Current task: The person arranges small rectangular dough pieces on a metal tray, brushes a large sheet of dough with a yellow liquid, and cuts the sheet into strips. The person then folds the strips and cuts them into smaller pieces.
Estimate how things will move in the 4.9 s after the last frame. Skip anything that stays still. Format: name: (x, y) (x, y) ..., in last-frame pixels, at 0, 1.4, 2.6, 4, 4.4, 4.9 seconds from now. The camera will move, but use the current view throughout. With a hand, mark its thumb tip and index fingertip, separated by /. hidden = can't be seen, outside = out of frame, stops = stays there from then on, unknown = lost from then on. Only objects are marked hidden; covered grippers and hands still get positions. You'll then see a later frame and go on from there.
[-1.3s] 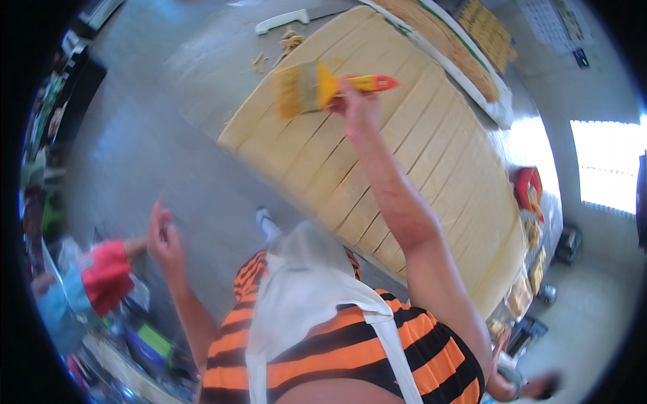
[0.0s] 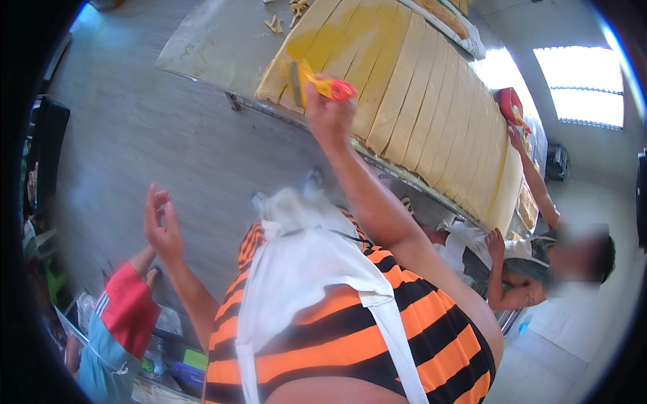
yellow brush with red handle tip: (318, 85) outside (330, 91) (411, 13) (348, 13) (391, 118)
left hand: (165, 205)/(152, 185) (203, 170)/(190, 153) (193, 181)/(185, 164) (215, 191)/(202, 175) (202, 209)/(189, 195) (180, 179)/(174, 161)
right hand: (309, 83)/(316, 81) outside (330, 96)/(332, 86) (415, 11)/(420, 11) outside (387, 115)/(391, 112)

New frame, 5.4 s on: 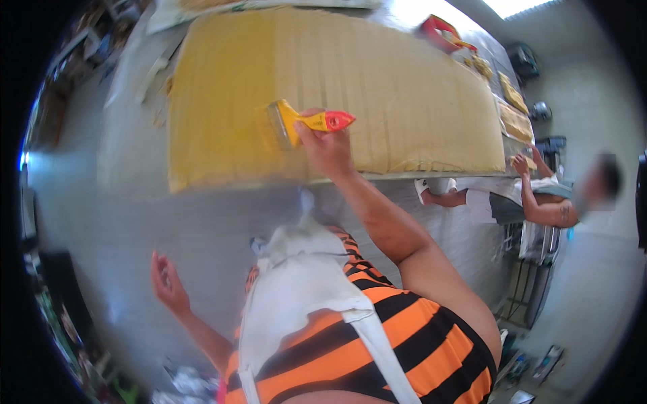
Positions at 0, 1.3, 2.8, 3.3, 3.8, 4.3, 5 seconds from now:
yellow brush with red handle tip: (298, 123) (453, 38) stops
long glazed dough strip: (263, 89) (263, 89) (263, 89) (263, 89) (263, 89) (263, 89) (280, 83)
left hand: (167, 265)/(154, 253) (232, 239)/(216, 230) (58, 234)/(56, 225) (62, 87)/(66, 78) (147, 15)/(156, 10) (242, 14)/(255, 15) (274, 25)/(284, 20)
right hand: (301, 122)/(307, 112) (319, 20)/(319, 2) (65, 157)/(65, 139) (108, 108)/(120, 91) (146, 68)/(165, 61) (194, 128)/(211, 144) (290, 205)/(303, 217)

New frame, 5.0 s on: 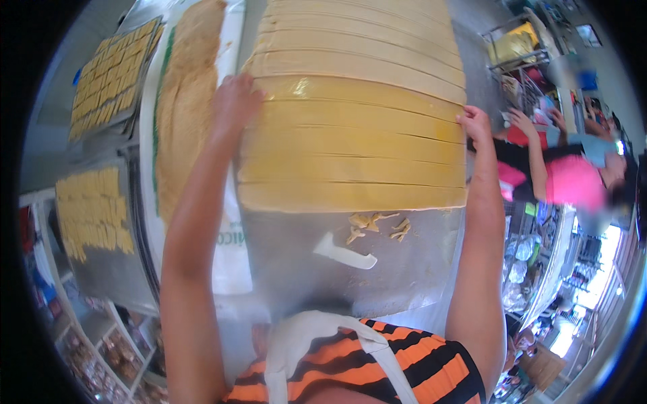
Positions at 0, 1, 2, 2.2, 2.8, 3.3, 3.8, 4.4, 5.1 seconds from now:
long glazed dough strip: (359, 91) (377, 94) (98, 216) (144, 170) (179, 121) (177, 121) (206, 196) (365, 276) (360, 271)
left hand: (261, 92)/(247, 81) (279, 89)/(272, 76) (145, 314)/(133, 305) (191, 276)/(183, 263) (193, 217)/(177, 197) (196, 214)/(182, 207) (185, 239)/(184, 225) (258, 292)/(258, 288) (253, 261)/(248, 238)
right hand: (455, 116)/(461, 110) (448, 115)/(451, 107) outside outside (204, 64)/(190, 60) (204, 57)/(195, 57) (277, 121)/(280, 100) (440, 263)/(440, 258) (422, 271)/(420, 263)

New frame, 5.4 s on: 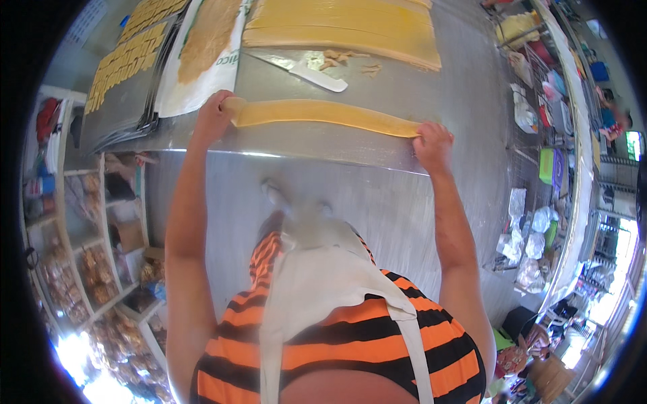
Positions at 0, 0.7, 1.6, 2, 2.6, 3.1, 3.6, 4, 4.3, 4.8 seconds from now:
long glazed dough strip: (323, 111) (307, 115) (318, 134) stops
long glazed dough strip: (349, 5) (349, 5) (349, 5) (345, 9) (347, 9) outside outside (225, 14) (222, 18) (214, 16)
left hand: (226, 111)/(231, 98) (227, 132)/(233, 109) (279, 26)/(284, 10) (299, 8)/(299, 1) (305, 11)/(305, 1) (278, 0)/(277, 0) (191, 23)/(187, 20) (226, 59)/(219, 59) (215, 55)/(207, 54) (214, 51)/(210, 49)
right hand: (419, 141)/(416, 132) (377, 134)/(371, 113) (391, 39)/(392, 22) (394, 22)/(391, 13) (395, 23)/(393, 17) outside outside outside outside outside

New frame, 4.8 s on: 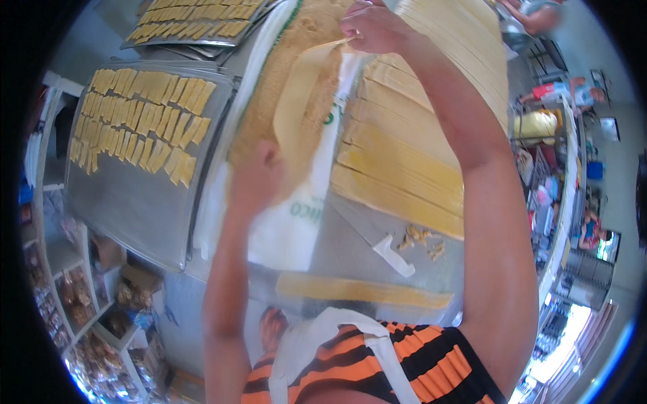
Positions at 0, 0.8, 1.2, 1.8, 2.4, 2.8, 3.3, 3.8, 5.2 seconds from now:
long glazed dough strip: (292, 101) (416, 256) (396, 270) (401, 264) (393, 268) (381, 274) (371, 266) (375, 274) (364, 292)
long glazed dough strip: (404, 155) (404, 155) (404, 155) (404, 155) (404, 155) (404, 155) (404, 155) (404, 155) (418, 155)
left hand: (281, 166)/(273, 154) (314, 274)/(323, 266) (342, 279)/(346, 262) (340, 260)/(347, 245) (383, 286)/(391, 266) (367, 291)/(385, 271) (280, 262)/(264, 252) (318, 279)/(327, 260) (380, 154)/(389, 130)
right hand: (352, 40)/(350, 33) (453, 288)/(456, 285) (449, 276)/(454, 268) (448, 285)/(451, 276) (416, 279)/(420, 265) (414, 296)/(422, 279) (402, 294)/(409, 274) (396, 294)/(404, 276) (470, 198)/(475, 182)

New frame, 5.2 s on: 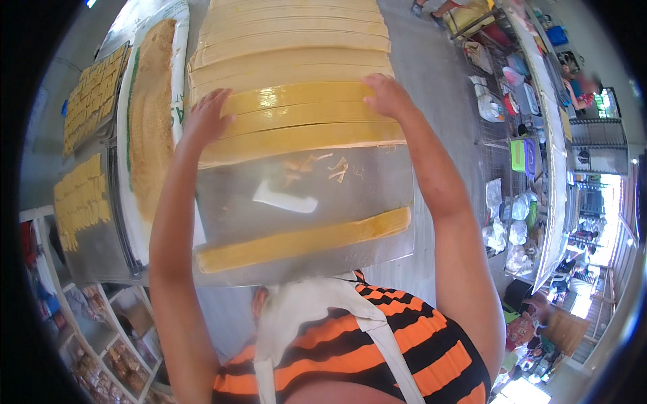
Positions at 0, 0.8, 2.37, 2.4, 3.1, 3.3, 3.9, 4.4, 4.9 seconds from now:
long glazed dough strip: (298, 94) (301, 94) (127, 132) (132, 136) (149, 123) (150, 124) (149, 147) (278, 208) (330, 247)
left hand: (229, 118)/(227, 94) (227, 110)/(223, 103) (146, 185)/(138, 176) (152, 186)/(145, 178) (164, 174)/(150, 166) (163, 173)/(151, 168) (147, 197)/(142, 183) (189, 240)/(191, 234) (292, 248)/(289, 227)
right hand: (366, 100)/(362, 81) (374, 88)/(373, 88) (159, 39)/(156, 37) (162, 46)/(158, 45) (155, 57)/(154, 54) (156, 52)/(158, 49) (220, 59)/(221, 52) (415, 175)/(410, 170) (407, 207)/(406, 195)

